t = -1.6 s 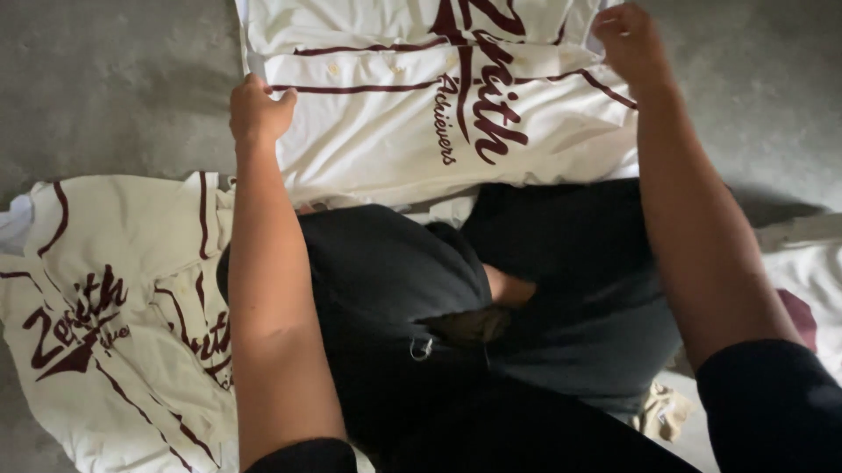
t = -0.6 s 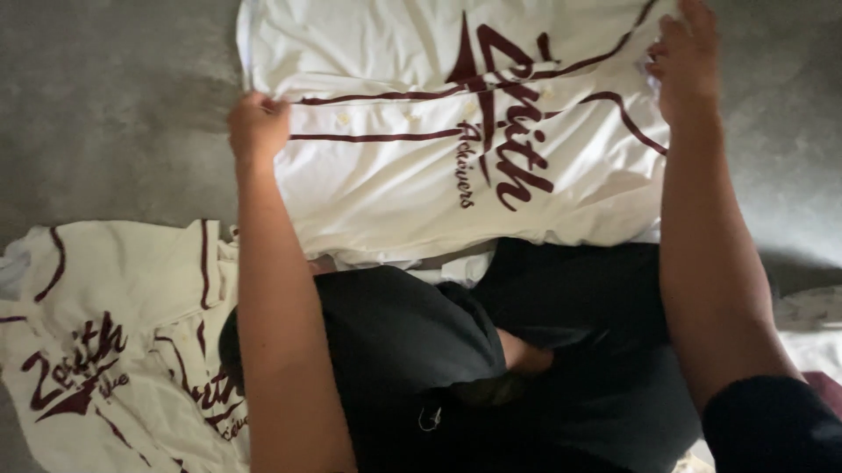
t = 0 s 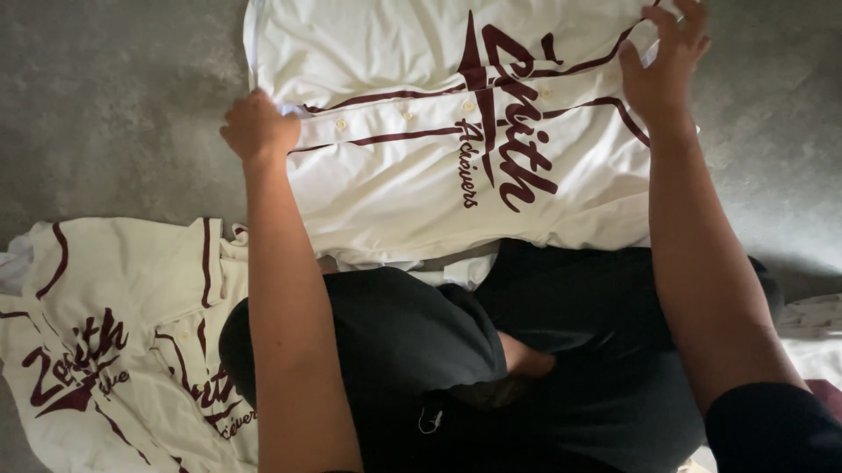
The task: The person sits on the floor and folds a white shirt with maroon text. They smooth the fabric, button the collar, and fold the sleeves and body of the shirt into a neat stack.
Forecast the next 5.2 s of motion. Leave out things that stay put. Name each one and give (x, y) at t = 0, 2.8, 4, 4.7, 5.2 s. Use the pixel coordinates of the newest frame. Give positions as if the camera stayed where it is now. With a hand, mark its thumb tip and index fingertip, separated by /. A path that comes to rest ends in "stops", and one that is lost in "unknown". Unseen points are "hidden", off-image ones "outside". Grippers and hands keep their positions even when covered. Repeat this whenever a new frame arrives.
white jersey with maroon lettering: (454, 112) (452, 69) (445, 77) (451, 73) (442, 73)
left hand: (290, 113)/(268, 108) outside (268, 29)/(236, 25) outside (231, 76)/(226, 67)

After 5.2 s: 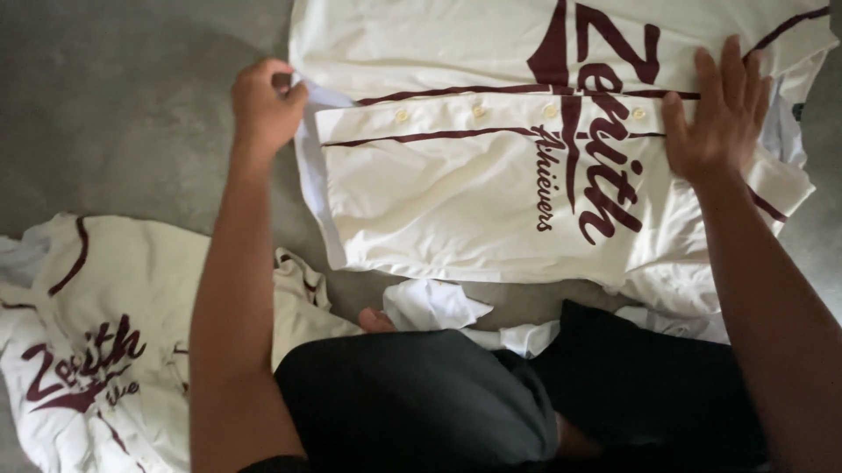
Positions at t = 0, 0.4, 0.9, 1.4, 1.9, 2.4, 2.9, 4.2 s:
white jersey with maroon lettering: (533, 121) (531, 121) (528, 120) (531, 118) (529, 123) (535, 134) (535, 134) (526, 138)
left hand: (298, 87)/(293, 75) (302, 57)/(302, 54) (280, 49)/(269, 39) (290, 56)/(281, 53) (376, 141)/(371, 96) (369, 183)/(352, 139) (394, 266)/(358, 234) (469, 142)/(463, 144)
right hand: (672, 91)/(701, 47) (668, 94)/(698, 53) (665, 94)/(693, 54) (666, 94)/(696, 52) (667, 97)/(696, 56) (699, 110)/(715, 69) (706, 261)/(728, 236) (557, 207)/(549, 181)

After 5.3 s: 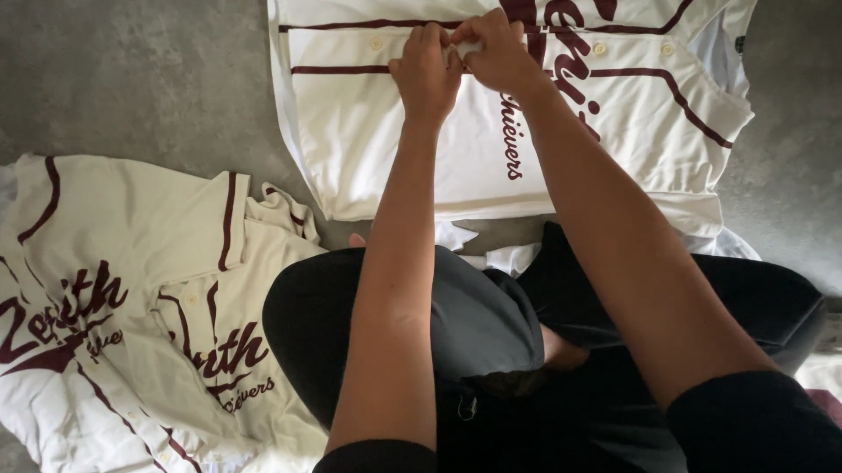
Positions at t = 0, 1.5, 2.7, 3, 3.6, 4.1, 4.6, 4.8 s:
white jersey with maroon lettering: (507, 92) (513, 89) (511, 113) (513, 112) (522, 125) (517, 117) (522, 122) (507, 101)
left hand: (447, 55)/(447, 50) (356, 220)/(321, 212) (331, 223)/(318, 228) (351, 201)/(329, 204) (359, 218)/(335, 225) (341, 217)/(334, 231) (344, 208)/(335, 223) (339, 204)/(334, 213)
right hand: (474, 60)/(455, 46) (719, 211)/(724, 210) (747, 212)/(763, 165) (752, 204)/(741, 173) (719, 245)/(702, 226) (736, 229)/(718, 203) (822, 216)/(773, 192) (720, 183)/(718, 161)

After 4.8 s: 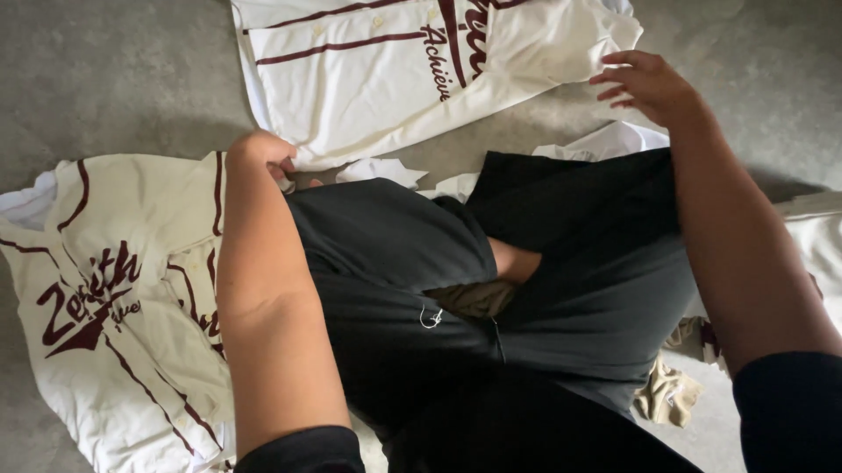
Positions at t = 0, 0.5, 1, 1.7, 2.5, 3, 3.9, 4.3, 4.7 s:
white jersey with maroon lettering: (424, 55) (418, 56) (423, 56) (424, 63) (422, 32) (421, 30) (425, 35) (422, 33) outside
left hand: (292, 157)/(290, 168) (315, 172)/(304, 158) (292, 128)/(294, 132) (308, 172)/(300, 165) (278, 63)/(256, 69) (265, 52)/(248, 51) (267, 88)/(242, 65) (401, 31)/(392, 17) outside
right hand: (602, 71)/(603, 59) (594, 66)/(609, 41) (606, 76)/(623, 73) (592, 97)/(605, 91) (599, 7)/(601, 4) (606, 15)/outside (617, 22)/outside (604, 9)/(612, 0) outside

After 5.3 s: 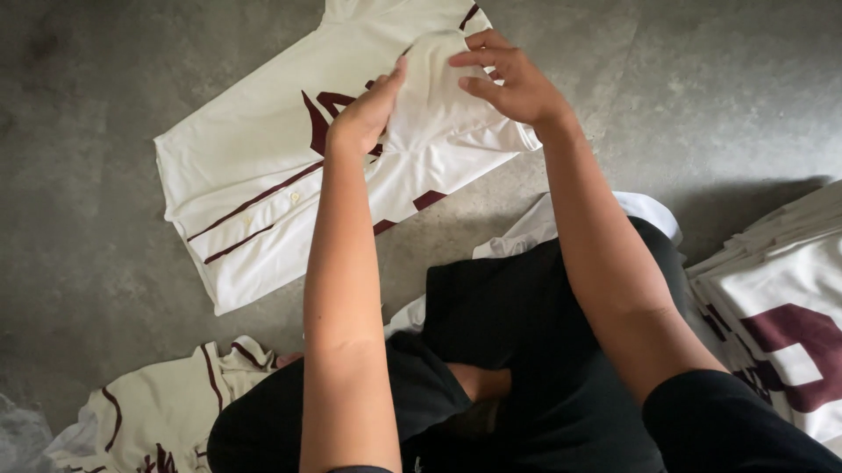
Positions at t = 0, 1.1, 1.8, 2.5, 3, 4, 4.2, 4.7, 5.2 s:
white jersey with maroon lettering: (349, 151) (351, 147) (344, 158) (342, 184) (344, 204) (336, 199) (334, 203) (351, 185) (341, 198)
left hand: (403, 56)/(394, 78) (377, 61)/(364, 48) (329, 194)/(320, 186) (247, 315)/(243, 313) (234, 289)/(226, 280) (216, 271)/(218, 267) (220, 272)/(217, 271) (308, 297)/(293, 293) (263, 321)/(258, 323)
right hand: (463, 79)/(449, 66) (506, 119)/(530, 110) (509, 149)/(538, 148) (561, 122)/(551, 105) (448, 211)/(435, 189) (433, 197)/(424, 155) (434, 197)/(427, 153) (505, 187)/(505, 162) (556, 155)/(561, 135)

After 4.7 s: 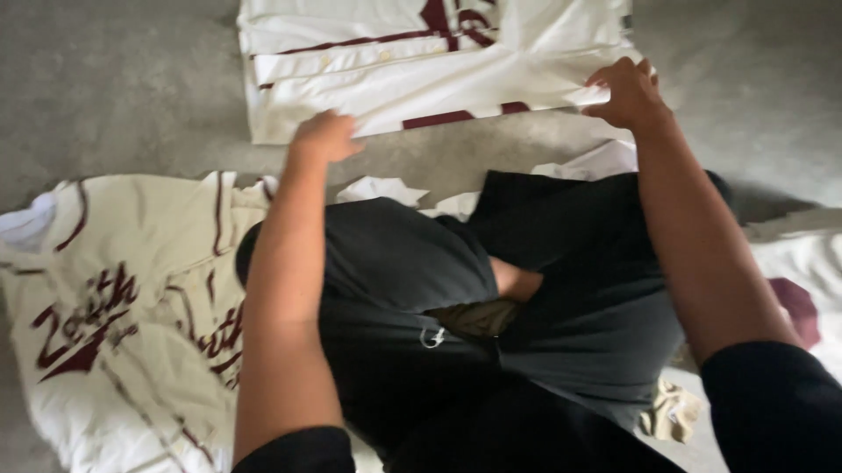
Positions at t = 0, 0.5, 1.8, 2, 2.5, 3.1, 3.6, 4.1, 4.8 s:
white jersey with maroon lettering: (437, 59) (441, 52) (438, 57) (438, 56) (437, 58) (437, 79) (439, 78) (441, 79) (451, 50)
left hand: (361, 145)/(343, 139) (315, 144)/(300, 151) (264, 140)/(258, 147) (267, 140)/(261, 140) (259, 156)/(264, 159) (268, 129)/(261, 126) (285, 107)/(295, 114) (280, 103)/(286, 105) (429, 43)/(421, 38)
right hand: (582, 110)/(589, 88) (633, 99)/(642, 84) (594, 108)/(594, 95) (594, 105)/(593, 96) (595, 108)/(596, 103) (570, 121)/(572, 99) (553, 118)/(544, 83) (552, 118)/(547, 87) (579, 54)/(586, 42)

